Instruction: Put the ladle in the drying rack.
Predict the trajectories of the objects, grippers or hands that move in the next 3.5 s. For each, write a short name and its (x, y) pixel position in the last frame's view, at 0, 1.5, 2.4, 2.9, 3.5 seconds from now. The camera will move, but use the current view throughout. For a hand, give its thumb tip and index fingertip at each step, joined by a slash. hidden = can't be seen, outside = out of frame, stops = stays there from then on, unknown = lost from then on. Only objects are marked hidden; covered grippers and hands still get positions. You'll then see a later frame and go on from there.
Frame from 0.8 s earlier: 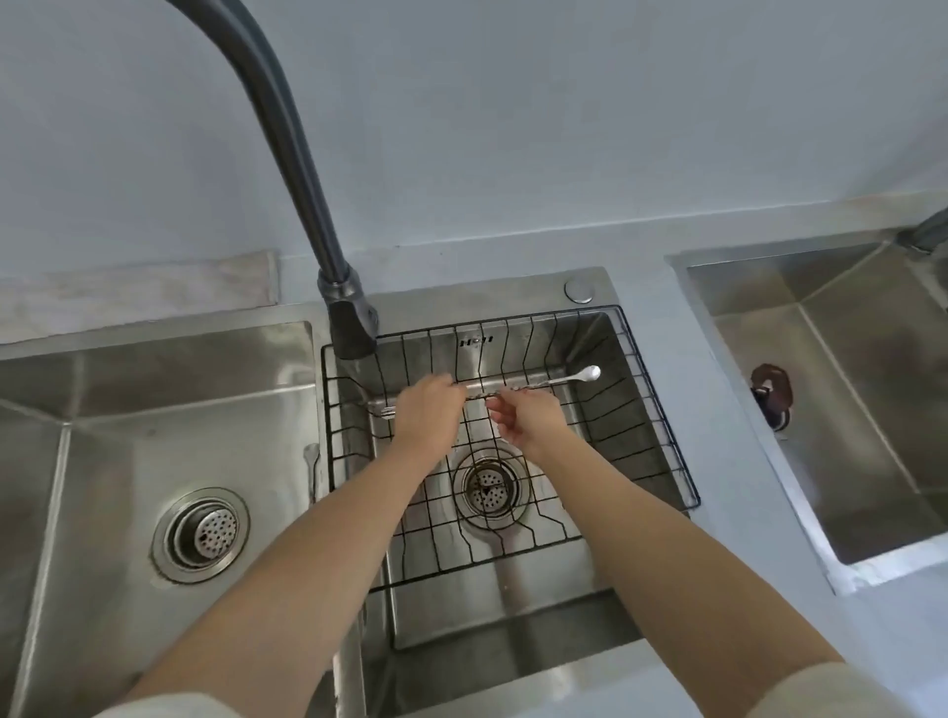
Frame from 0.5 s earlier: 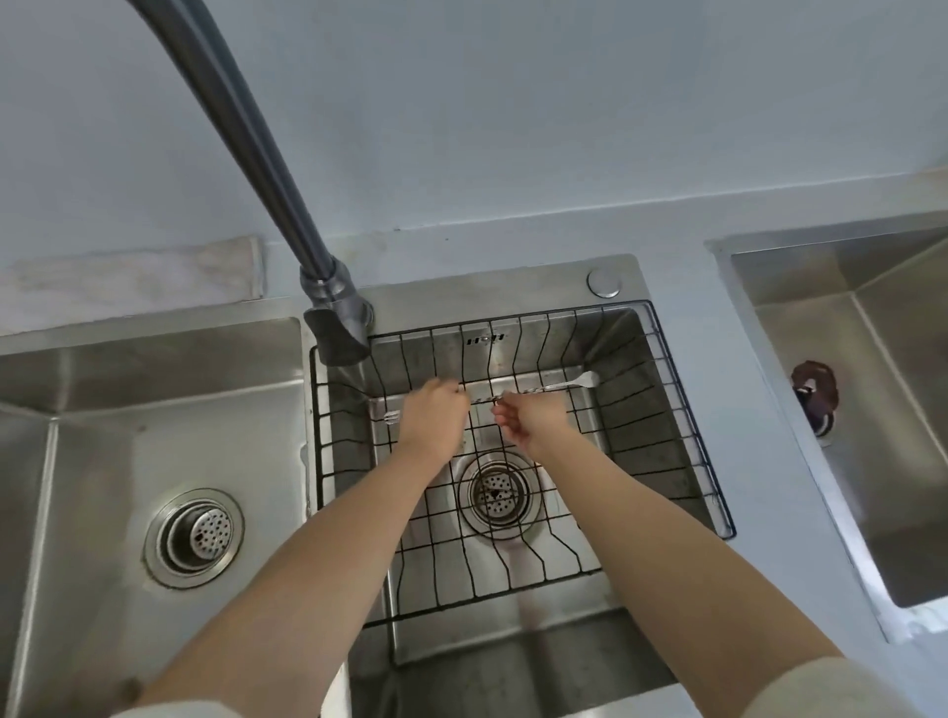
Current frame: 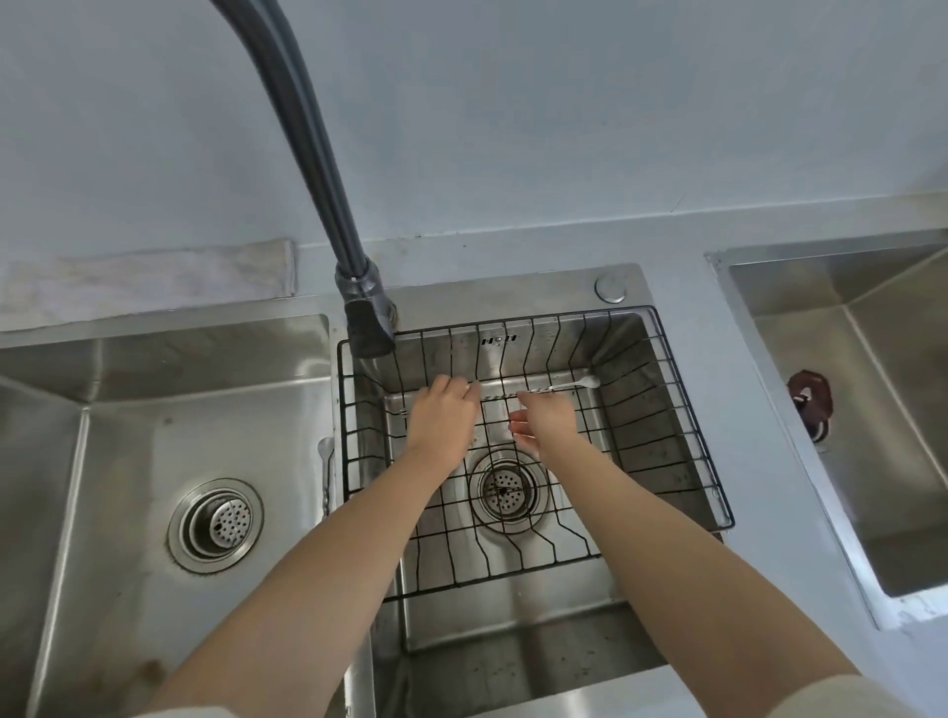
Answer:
long metal spoon with forked end: (326, 496) (334, 505) (243, 461) (470, 455) (515, 459)
left hand: (465, 406)/(471, 383) (307, 559)/(322, 556) (204, 525)/(218, 518) (432, 463)/(439, 465) (478, 463)/(493, 452)
right hand: (518, 397)/(515, 400) (327, 513)/(329, 513) (233, 473)/(220, 489) (488, 452)/(490, 459) (531, 458)/(530, 465)

